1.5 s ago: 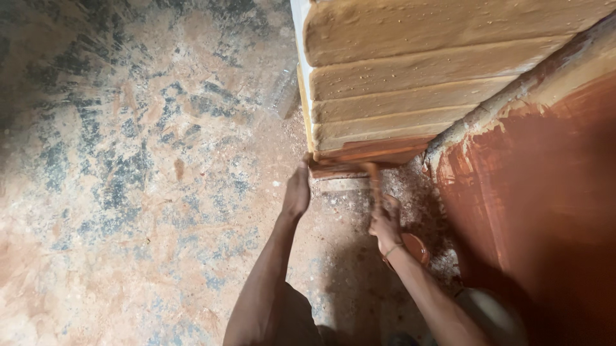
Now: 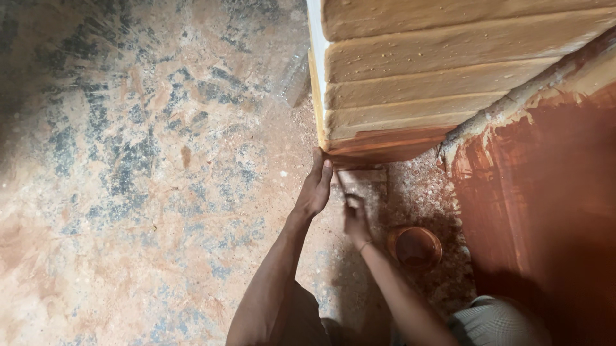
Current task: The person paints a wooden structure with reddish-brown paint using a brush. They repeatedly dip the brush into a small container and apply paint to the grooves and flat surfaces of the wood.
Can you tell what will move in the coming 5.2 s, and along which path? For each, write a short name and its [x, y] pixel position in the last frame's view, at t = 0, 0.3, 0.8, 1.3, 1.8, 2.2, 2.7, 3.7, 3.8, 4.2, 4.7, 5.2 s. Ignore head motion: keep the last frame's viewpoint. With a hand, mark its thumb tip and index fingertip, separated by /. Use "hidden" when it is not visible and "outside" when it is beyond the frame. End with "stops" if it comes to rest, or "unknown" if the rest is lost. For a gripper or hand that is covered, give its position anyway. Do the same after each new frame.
wooden-handled paintbrush: [343, 186] [401, 182] [354, 182] [392, 177] [368, 183] [419, 172] [344, 183] [396, 185] [427, 181] [337, 199] [435, 182] [371, 186]
left hand: [329, 162]/[317, 148] [332, 160]/[320, 147] [328, 159]/[317, 147] [320, 153]/[315, 148] [315, 150]/[318, 150] [313, 152]/[319, 153] [314, 150]/[317, 150] [319, 151]/[315, 147] stops
right hand: [349, 211]/[348, 200] [394, 190]/[389, 184] [355, 200]/[355, 195] [390, 187]/[387, 189] [368, 206]/[367, 202] [421, 184]/[414, 180] [351, 206]/[350, 199] [394, 192]/[394, 184] [414, 193]/[421, 184] [340, 207]/[340, 209] [418, 193]/[426, 185] [360, 210]/[369, 201]

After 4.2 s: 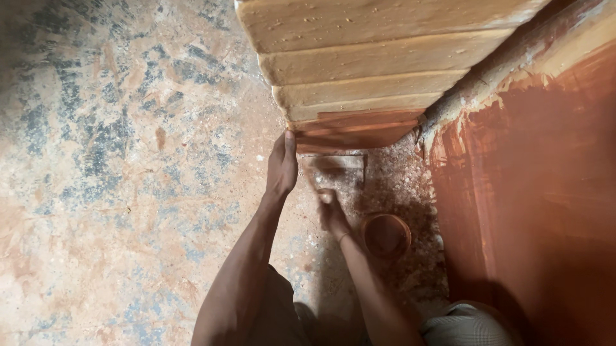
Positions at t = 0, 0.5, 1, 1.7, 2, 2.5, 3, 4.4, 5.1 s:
wooden-handled paintbrush: [314, 184] [412, 167] [347, 170] [305, 192] [386, 160] [323, 166] [392, 166] [372, 160] [412, 168]
right hand: [316, 192]/[317, 194] [394, 178]/[404, 170] [335, 194]/[345, 186] [308, 208]/[311, 195] [364, 185]/[378, 177] [316, 196]/[325, 183] [370, 192]/[378, 182] [362, 180]/[358, 178] [388, 185]/[390, 184]

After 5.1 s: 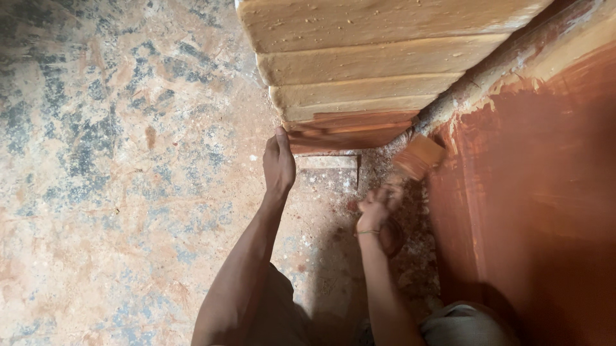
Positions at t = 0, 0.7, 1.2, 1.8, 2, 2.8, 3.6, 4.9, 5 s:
wooden-handled paintbrush: [409, 167] [381, 169] [302, 190] [360, 165] [303, 186] [307, 169] [351, 159] [426, 243] [415, 248]
left hand: [278, 128]/[283, 133] [279, 128]/[285, 130] [280, 129]/[288, 133] [283, 131]/[286, 129] [282, 131]/[287, 130] [281, 130]/[294, 141] [281, 128]/[288, 132] [389, 245]/[395, 207] [388, 253]/[394, 210]
right hand: [386, 185]/[387, 183] [364, 190]/[379, 173] [316, 200]/[319, 183] [344, 186]/[350, 178] [300, 202]/[303, 187] [304, 200]/[311, 186] [344, 190]/[362, 173] [458, 271]/[451, 249] [447, 268]/[438, 255]

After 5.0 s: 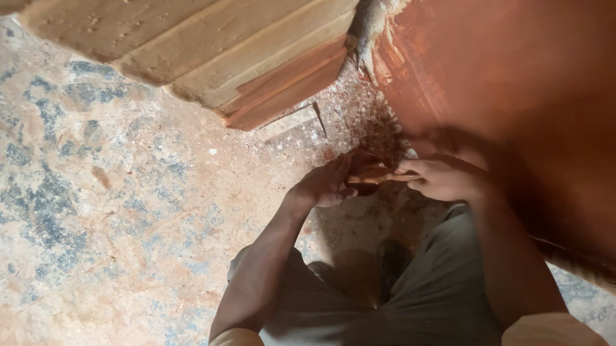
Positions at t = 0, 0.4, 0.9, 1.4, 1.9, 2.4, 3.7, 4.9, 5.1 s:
wooden-handled paintbrush: [379, 178] [366, 175] [388, 168] [389, 166] [387, 166] [387, 170] [355, 74] [310, 110] [244, 159]
left hand: [358, 192]/[350, 151] [347, 198]/[343, 154] [342, 191]/[331, 151] [342, 190]/[332, 152] [341, 189]/[332, 150] [342, 185]/[330, 147] [101, 95]/[40, 50] [126, 107]/[88, 56] [126, 109]/[91, 55]
right hand: [412, 184]/[402, 174] [387, 177]/[379, 173] [430, 170]/[418, 160] [432, 168]/[423, 160] [418, 169]/[411, 162] [421, 173]/[412, 165] [378, 110]/[372, 91] [315, 143]/[313, 131] [268, 184]/[259, 170]

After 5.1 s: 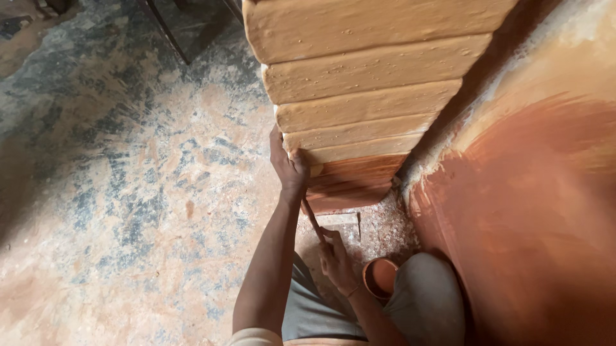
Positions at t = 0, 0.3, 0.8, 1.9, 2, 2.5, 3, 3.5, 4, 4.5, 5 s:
wooden-handled paintbrush: [312, 217] [399, 201] [303, 227] [263, 218] [298, 236] [360, 209] [318, 218] [334, 212] [399, 205] [335, 222] [406, 208]
right hand: [321, 244]/[318, 230] [402, 226]/[400, 219] [304, 242]/[304, 238] [290, 252]/[286, 247] [304, 242]/[298, 234] [355, 239]/[357, 233] [324, 240]/[320, 234] [333, 241]/[335, 233] [398, 229]/[400, 223] [353, 245]/[353, 236] [399, 230]/[403, 226]

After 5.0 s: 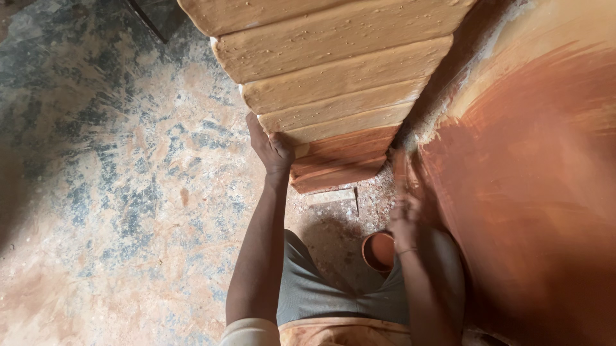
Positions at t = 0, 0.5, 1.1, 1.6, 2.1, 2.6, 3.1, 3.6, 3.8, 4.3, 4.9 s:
wooden-handled paintbrush: [400, 179] [386, 185] [374, 188] [413, 183] [327, 200] [415, 182] [333, 193] [370, 179] [314, 190] [432, 164] [373, 164]
right hand: [395, 203]/[398, 198] [387, 208]/[388, 200] [383, 207]/[381, 209] [413, 200]/[407, 194] [346, 226]/[341, 221] [413, 209]/[412, 201] [345, 217]/[342, 211] [368, 208]/[370, 197] [329, 219]/[325, 208] [427, 192]/[426, 185] [387, 195]/[376, 191]

